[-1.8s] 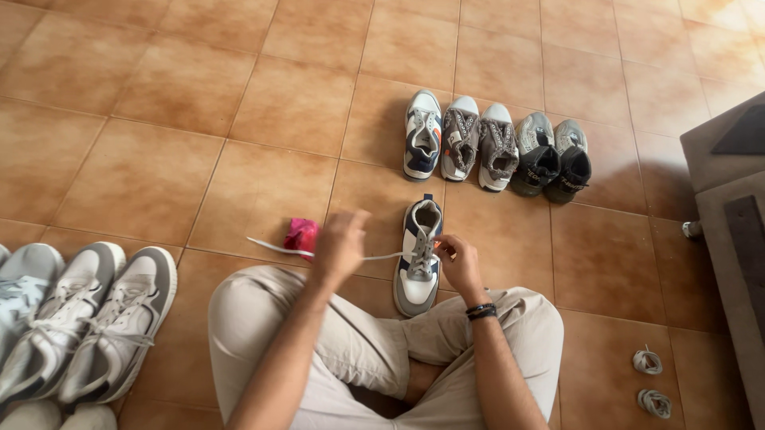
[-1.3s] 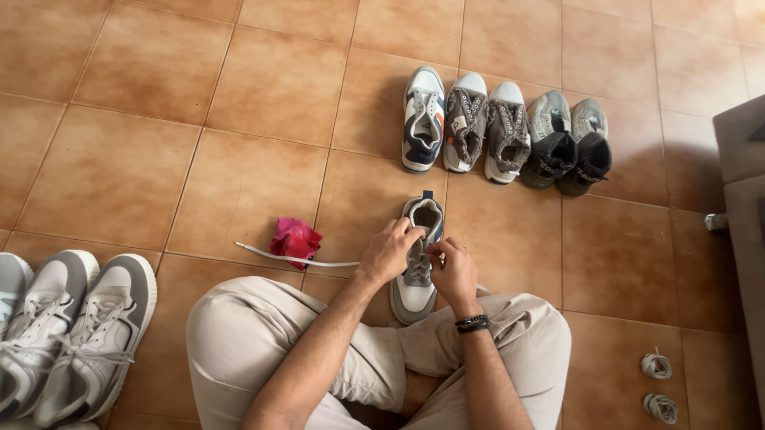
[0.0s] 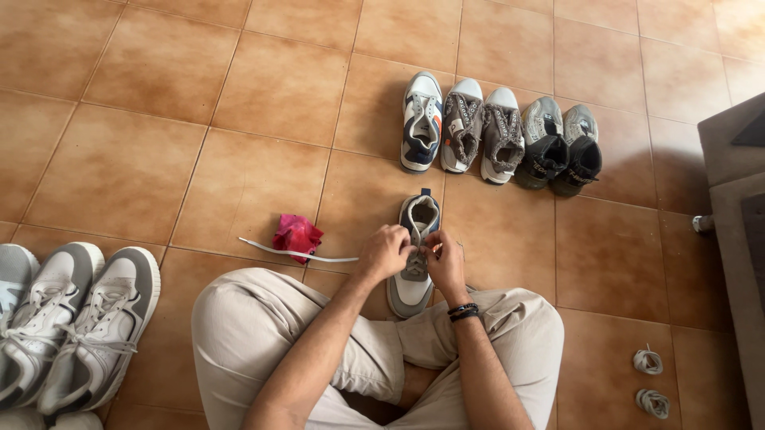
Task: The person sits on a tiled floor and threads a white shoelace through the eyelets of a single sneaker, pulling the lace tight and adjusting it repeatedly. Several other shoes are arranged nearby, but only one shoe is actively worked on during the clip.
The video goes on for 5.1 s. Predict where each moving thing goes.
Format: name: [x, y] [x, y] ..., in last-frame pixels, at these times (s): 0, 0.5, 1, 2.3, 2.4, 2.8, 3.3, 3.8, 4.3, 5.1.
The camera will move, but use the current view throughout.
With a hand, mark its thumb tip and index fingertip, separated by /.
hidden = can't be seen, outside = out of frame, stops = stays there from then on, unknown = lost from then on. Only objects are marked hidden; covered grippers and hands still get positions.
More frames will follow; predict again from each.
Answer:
white, grey and navy sneaker: [414, 258] [410, 259] [400, 263] [391, 262] [390, 260] [389, 263] [390, 261] [385, 262] [391, 262] [378, 317]
white shoelace: [415, 256] [411, 254] [403, 258] [388, 257] [390, 258] [387, 263] [392, 264] [386, 263] [391, 258] [370, 278]
left hand: [414, 248]/[405, 245] [388, 254]/[378, 253] [354, 249]/[346, 243] [367, 244]/[358, 238] [383, 251]/[373, 246] [370, 259]/[359, 258] [381, 254]/[373, 245] [376, 251]/[370, 250] [384, 260]/[379, 254] [362, 247]/[369, 252]
right hand: [423, 248]/[429, 242] [446, 249]/[444, 254] [457, 247]/[450, 257] [403, 262]/[401, 251] [401, 260]/[401, 248] [381, 239]/[387, 234] [383, 238]/[391, 237] [382, 237]/[386, 233] [412, 247]/[413, 246] [386, 265]/[377, 261]

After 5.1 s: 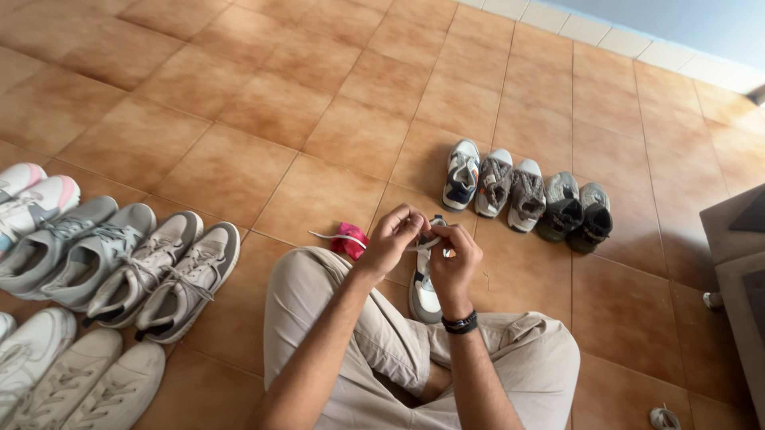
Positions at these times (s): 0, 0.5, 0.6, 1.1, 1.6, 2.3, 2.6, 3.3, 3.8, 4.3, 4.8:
white, grey and navy sneaker: [427, 277] [428, 275] [429, 275] [439, 267] [433, 261] [428, 264] [431, 266] [431, 267] [431, 267] [432, 267] [442, 267]
white shoelace: [424, 245] [434, 258] [433, 256] [440, 253] [433, 254] [431, 264] [435, 268] [436, 266] [437, 266] [436, 267] [445, 262]
left hand: [421, 221]/[426, 227] [441, 226]/[449, 213] [445, 222]/[451, 212] [440, 225]/[443, 220] [415, 242]/[414, 243] [430, 252]/[430, 248] [429, 260]/[435, 255] [431, 262]/[433, 255] [433, 261]/[434, 255] [436, 257]/[435, 255] [431, 258]/[429, 256]
right hand: [439, 234]/[435, 227] [443, 214]/[445, 208] [446, 207]/[449, 202] [445, 217]/[446, 213] [448, 230]/[450, 225] [439, 255]/[441, 248] [444, 257]/[445, 251] [445, 257]/[445, 251] [446, 257]/[446, 249] [444, 259]/[450, 259] [529, 258]/[533, 260]

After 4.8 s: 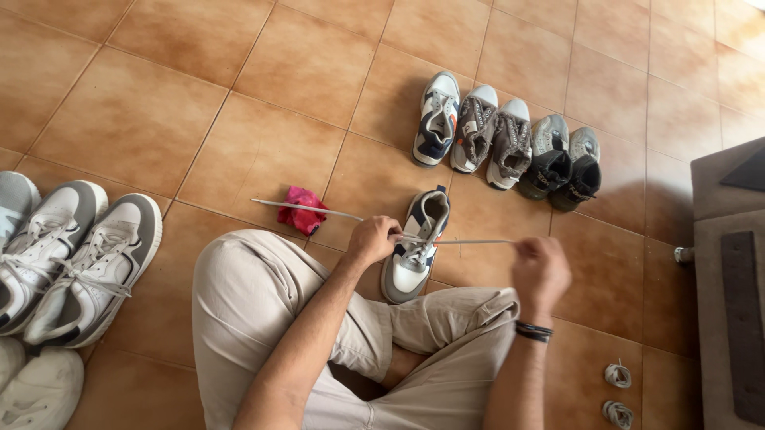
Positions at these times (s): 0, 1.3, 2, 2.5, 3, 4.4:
left hand: [402, 236]/[400, 233] [416, 239]/[415, 229] [425, 239]/[427, 229] [418, 230]/[420, 222] [413, 236]/[407, 234] [411, 234]/[402, 233]
right hand: [514, 243]/[519, 247] [437, 247]/[447, 248] [447, 250]/[453, 252] [454, 249]/[457, 252] [459, 249]/[466, 250] [435, 238]/[439, 239]

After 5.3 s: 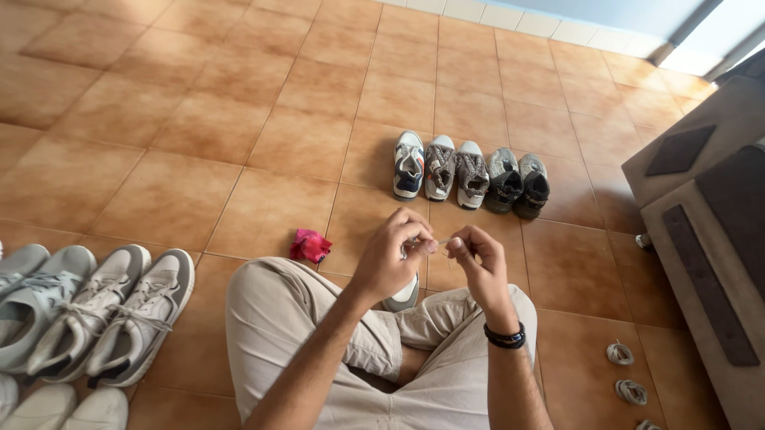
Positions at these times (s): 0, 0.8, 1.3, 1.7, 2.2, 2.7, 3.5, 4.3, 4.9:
white, grey and navy sneaker: [403, 284] [403, 263] [387, 238] [384, 238] [398, 263] [386, 266] stops
white shoelace: [418, 245] [449, 236] [449, 244] [451, 242] [400, 255] [387, 261] stops
left hand: [434, 241]/[426, 245] [442, 243]/[440, 227] [447, 246]/[439, 223] [447, 246]/[442, 225] [324, 201]/[306, 189] [355, 246]/[358, 232] [372, 254]/[380, 240] [375, 251]/[380, 240] [383, 251]/[377, 250]
right hand: [451, 240]/[451, 248] [451, 247]/[454, 244] [458, 246]/[476, 242] [458, 245]/[477, 245] [539, 232]/[549, 229] [436, 253]/[431, 246] [396, 248]/[390, 243] stops

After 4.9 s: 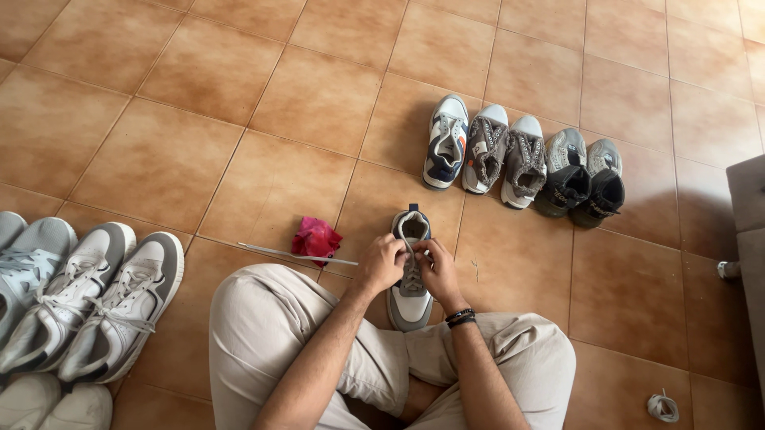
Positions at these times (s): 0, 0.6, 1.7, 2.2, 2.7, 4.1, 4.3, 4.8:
left hand: [408, 255]/[401, 253] [385, 261]/[377, 262] [395, 255]/[393, 264] [414, 254]/[405, 249] [407, 256]/[401, 259] [386, 263]/[378, 260] [363, 254]/[357, 251] [402, 261]/[393, 257]
right hand: [418, 254]/[416, 247] [442, 250]/[446, 249] [457, 249]/[459, 252] [452, 252]/[454, 255] [439, 253]/[438, 254] [423, 254]/[408, 242] [419, 260]/[406, 249] [420, 257]/[413, 254]

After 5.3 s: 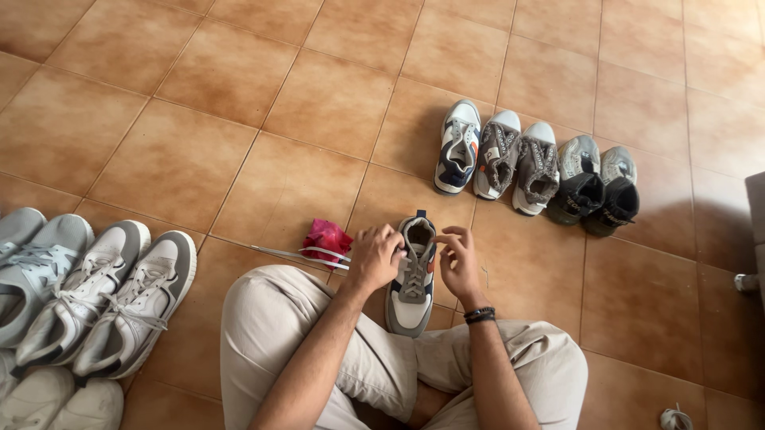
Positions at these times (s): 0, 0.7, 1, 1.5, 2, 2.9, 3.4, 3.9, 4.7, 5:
white, grey and navy sneaker: [412, 276] [412, 280] [414, 293] [395, 347] [403, 304] [415, 280] [414, 280] [416, 279] [422, 279] [423, 278]
white shoelace: [414, 268] [415, 274] [408, 287] [398, 282] [384, 292] [416, 278] [417, 283] [421, 279] [422, 266] [425, 266]
left hand: [405, 255]/[399, 249] [409, 272]/[403, 271] [411, 274]/[407, 276] [401, 274]/[405, 272] [371, 239]/[372, 235] [418, 259]/[421, 255] [425, 261]/[425, 260] [425, 262]/[428, 261] [409, 257]/[410, 252] [404, 256]/[406, 256]
right hand: [443, 255]/[431, 245] [431, 281]/[427, 272] [416, 283]/[416, 271] [401, 266]/[406, 270] [407, 272]/[401, 262] [434, 267]/[431, 255] [437, 268]/[441, 257] [440, 266]/[444, 270] [438, 267]/[448, 266] [446, 267]/[450, 272]

